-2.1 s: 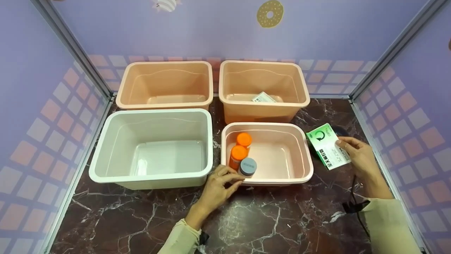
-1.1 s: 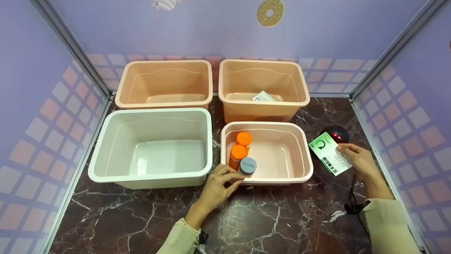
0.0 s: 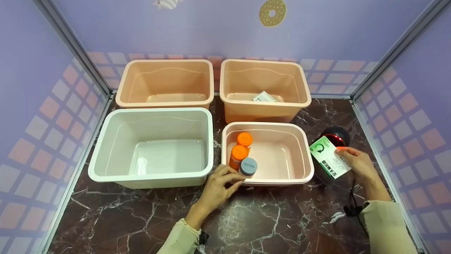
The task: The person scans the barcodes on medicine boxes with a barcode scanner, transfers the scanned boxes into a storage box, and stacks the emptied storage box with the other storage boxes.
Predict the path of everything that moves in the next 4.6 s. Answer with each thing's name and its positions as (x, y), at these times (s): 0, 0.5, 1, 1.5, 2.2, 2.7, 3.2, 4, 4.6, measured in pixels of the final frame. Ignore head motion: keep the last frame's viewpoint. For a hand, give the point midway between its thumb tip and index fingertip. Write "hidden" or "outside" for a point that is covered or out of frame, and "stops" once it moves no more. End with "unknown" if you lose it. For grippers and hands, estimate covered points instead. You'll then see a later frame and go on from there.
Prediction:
green and white medicine box: (330, 157) (331, 150) (330, 145) (325, 139) (319, 128) (313, 117) (309, 105) (301, 94) (296, 86)
right hand: (332, 148) (335, 141) (333, 135) (328, 128) (322, 117) (316, 107) (313, 96) (305, 85) (300, 78)

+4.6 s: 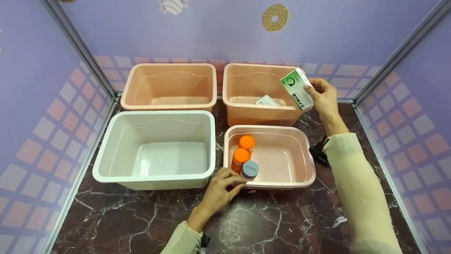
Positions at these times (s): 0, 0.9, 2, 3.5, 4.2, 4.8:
green and white medicine box: (298, 90) (281, 95) hidden hidden hidden hidden
right hand: (302, 82) (284, 90) (282, 95) (277, 108) (271, 122) (265, 133)

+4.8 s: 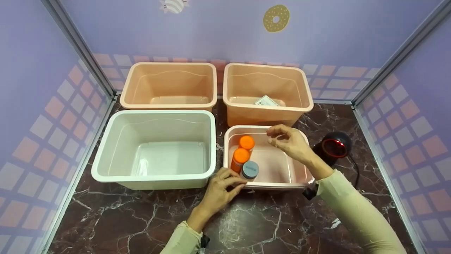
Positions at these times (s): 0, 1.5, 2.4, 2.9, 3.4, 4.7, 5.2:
gray-capped medicine bottle: (249, 171) (249, 171) (249, 170) (252, 169) (257, 165) (276, 150) (288, 147)
right hand: (265, 134) (249, 163) (247, 169) (251, 166) (256, 160) (279, 141) (292, 138)

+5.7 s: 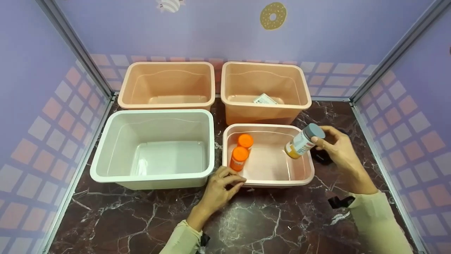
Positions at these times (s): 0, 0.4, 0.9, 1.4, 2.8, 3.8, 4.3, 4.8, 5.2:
gray-capped medicine bottle: (304, 141) (317, 141) (331, 142) (335, 145) (340, 157) (338, 160) stops
right hand: (310, 131) (324, 131) (338, 134) (342, 137) (347, 151) (345, 155) stops

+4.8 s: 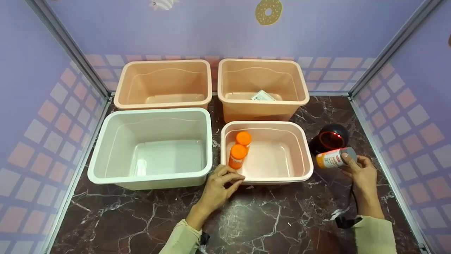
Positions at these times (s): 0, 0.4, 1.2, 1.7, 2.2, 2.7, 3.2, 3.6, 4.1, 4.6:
gray-capped medicine bottle: (336, 158) (338, 158) (337, 156) (334, 158) (338, 157) (343, 156) (340, 154) (338, 151) (336, 147) (334, 142)
right hand: (343, 153) (345, 153) (345, 151) (342, 153) (347, 152) (351, 152) (349, 150) (348, 147) (347, 142) (345, 136)

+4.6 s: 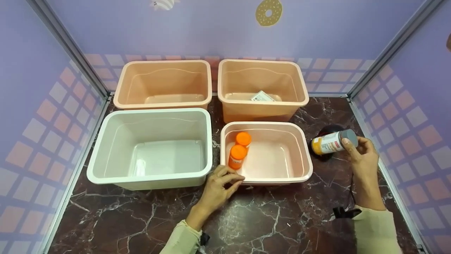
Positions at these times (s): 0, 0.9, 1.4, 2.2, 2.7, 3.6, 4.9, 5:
gray-capped medicine bottle: (334, 143) (312, 131) (298, 125) (278, 117) (267, 114) (251, 105) (229, 91) (228, 91)
right hand: (344, 137) (320, 124) (306, 118) (284, 108) (274, 106) (257, 97) (234, 83) (233, 83)

